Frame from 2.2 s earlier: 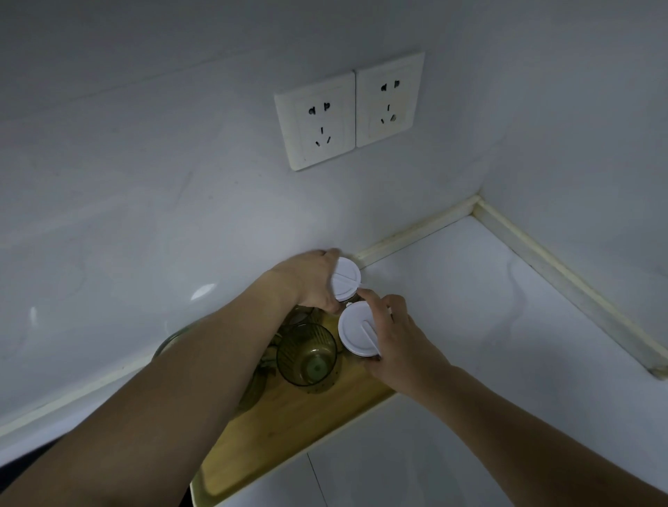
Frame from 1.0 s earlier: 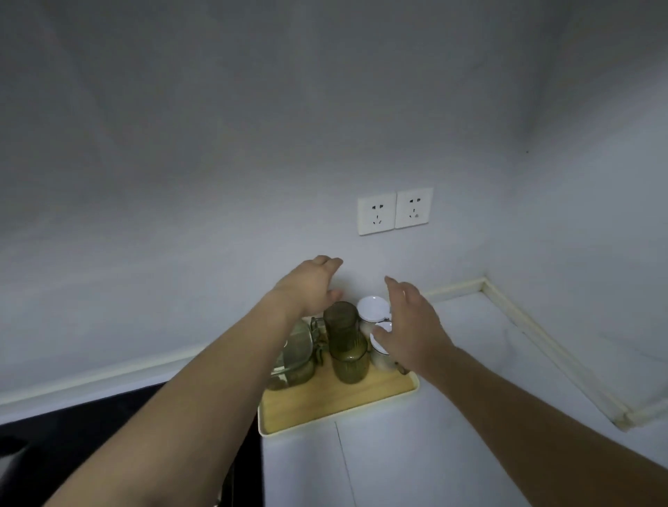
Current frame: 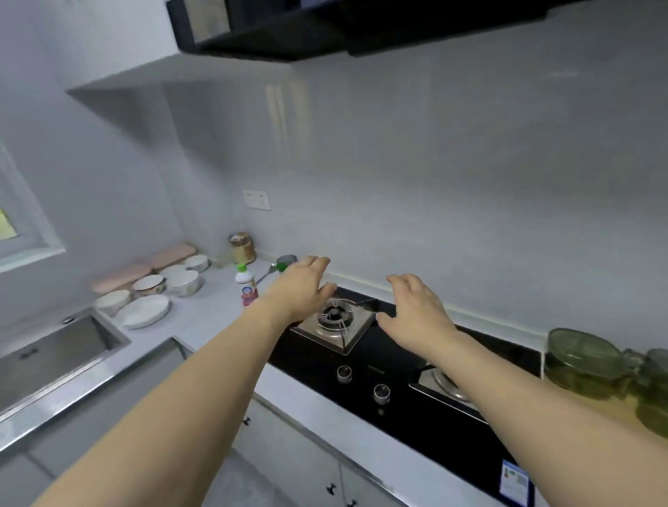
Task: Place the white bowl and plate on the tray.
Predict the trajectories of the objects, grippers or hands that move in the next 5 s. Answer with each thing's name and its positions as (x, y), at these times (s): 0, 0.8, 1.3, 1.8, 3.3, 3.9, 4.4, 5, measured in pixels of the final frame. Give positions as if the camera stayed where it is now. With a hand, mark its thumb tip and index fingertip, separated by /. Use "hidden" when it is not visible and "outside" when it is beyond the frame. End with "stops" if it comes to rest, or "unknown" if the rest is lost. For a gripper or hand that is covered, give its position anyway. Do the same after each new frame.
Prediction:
white plate: (143, 310) (143, 310) (143, 310) (143, 310) (143, 307) (148, 318) (157, 303) (188, 232)
white bowl with dark rim: (184, 282) (184, 282) (184, 282) (184, 282) (184, 282) (183, 282) (194, 267) (229, 218)
left hand: (334, 281)/(327, 257) (103, 289)/(104, 272) (106, 287)/(105, 275) (133, 260)/(130, 252) (118, 304)/(116, 301) (115, 316)/(121, 318) (131, 299)/(135, 303) (174, 238)/(175, 241)
right hand: (378, 307)/(389, 271) (147, 293)/(162, 266) (146, 284)/(156, 265) (162, 257)/(171, 242) (156, 282)/(179, 262) (161, 288)/(183, 267) (172, 274)/(193, 253) (201, 224)/(229, 195)

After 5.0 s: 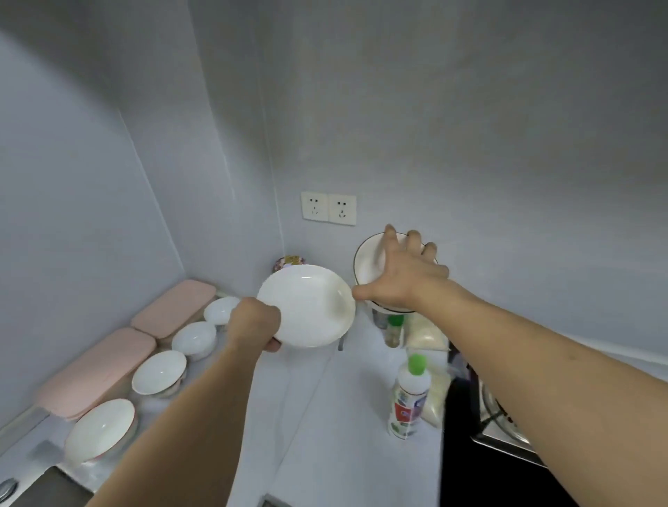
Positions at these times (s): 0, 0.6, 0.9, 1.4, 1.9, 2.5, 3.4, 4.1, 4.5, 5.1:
white plate: (306, 306) (641, 322) outside outside outside outside outside outside outside outside
white bowl with dark rim: (390, 272) outside outside hidden hidden hidden hidden outside outside outside
left hand: (265, 317)/(270, 323) (578, 320)/(580, 327) outside outside outside outside outside outside unknown
right hand: (352, 294)/(387, 224) outside outside unknown

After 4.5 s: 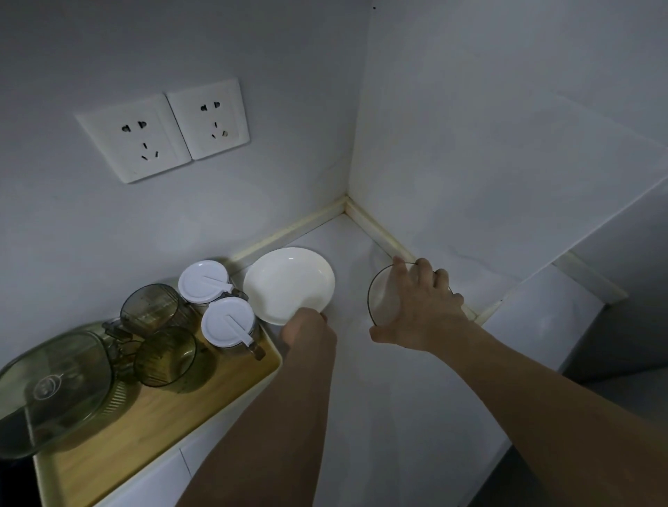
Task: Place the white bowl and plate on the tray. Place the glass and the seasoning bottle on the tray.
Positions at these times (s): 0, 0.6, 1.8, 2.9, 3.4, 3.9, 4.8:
white bowl with dark rim: (405, 298) (406, 301) (288, 266) (274, 274) (258, 349) outside hidden
right hand: (370, 336)/(398, 260) (372, 338)/(398, 261) (259, 300)/(281, 224) (246, 290)/(272, 232) (190, 297)/(194, 234) outside unknown

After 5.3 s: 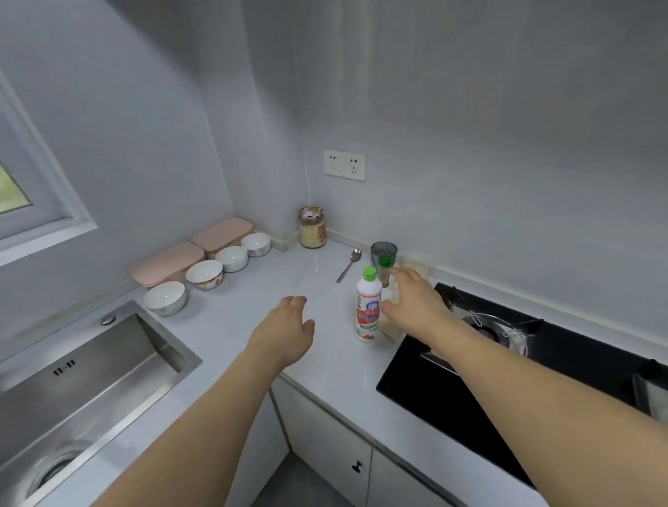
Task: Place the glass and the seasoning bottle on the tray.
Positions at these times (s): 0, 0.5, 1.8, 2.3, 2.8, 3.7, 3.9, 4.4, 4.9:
gray textured glass: (383, 254) (383, 254) (385, 257) (376, 250) (428, 219) outside outside outside outside
green-capped seasoning bottle: (385, 269) (385, 269) (381, 270) (389, 251) (450, 239) outside outside outside outside
left hand: (310, 315)/(302, 295) (303, 257)/(299, 245) (375, 243)/(371, 248) (364, 240)/(365, 244) (417, 204)/(414, 209) outside outside outside outside
right hand: (382, 301)/(389, 268) (370, 238)/(378, 225) (382, 265)/(391, 260) (385, 250)/(395, 246) (446, 242)/(458, 237) outside outside outside outside

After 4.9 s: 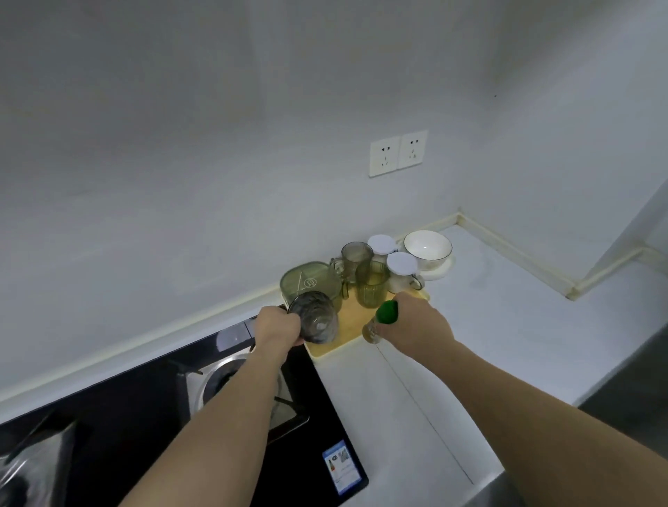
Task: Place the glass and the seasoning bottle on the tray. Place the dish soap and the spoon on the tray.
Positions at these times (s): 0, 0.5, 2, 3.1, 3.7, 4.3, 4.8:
green-capped seasoning bottle: (380, 321) (380, 310) (359, 309) (337, 309) (336, 314) (341, 305) (341, 305)
left hand: (289, 323)/(297, 326) (301, 329)/(310, 334) (305, 332)/(301, 337) (304, 327)/(300, 332) (304, 326)/(300, 331) (301, 320)/(294, 326) (254, 366)/(237, 353)
right hand: (373, 327)/(392, 315) (377, 310)/(387, 299) (355, 311)/(362, 296) (340, 310)/(342, 292) (338, 319)/(342, 308) (355, 319)/(358, 298) (310, 319)/(313, 291)

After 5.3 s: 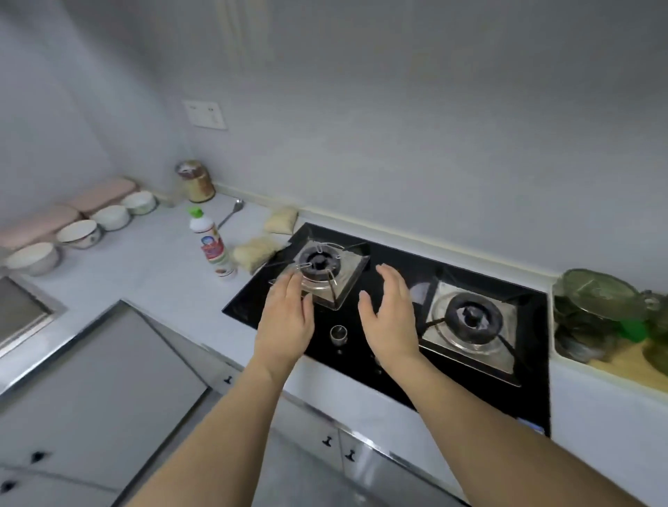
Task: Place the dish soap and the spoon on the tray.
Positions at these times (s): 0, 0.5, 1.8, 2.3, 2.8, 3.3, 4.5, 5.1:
white dish soap bottle with green cap: (212, 245) (212, 245) (203, 185) (217, 189) (230, 192) (232, 196) (274, 226) (426, 341)
metal spoon: (231, 213) (231, 213) (231, 213) (231, 213) (224, 219) (234, 223) (272, 221) (404, 311)
left hand: (306, 293)/(298, 272) (126, 317)/(118, 300) (159, 212)/(163, 207) (186, 212)/(202, 212) (221, 205)/(237, 204) (224, 202)/(234, 206) (246, 236)/(240, 233) (353, 321)/(350, 313)
right hand: (364, 290)/(377, 263) (193, 293)/(211, 265) (185, 176)/(194, 165) (201, 177)/(211, 171) (215, 181)/(227, 174) (218, 186)/(228, 177) (249, 207)/(274, 205) (393, 312)/(440, 324)

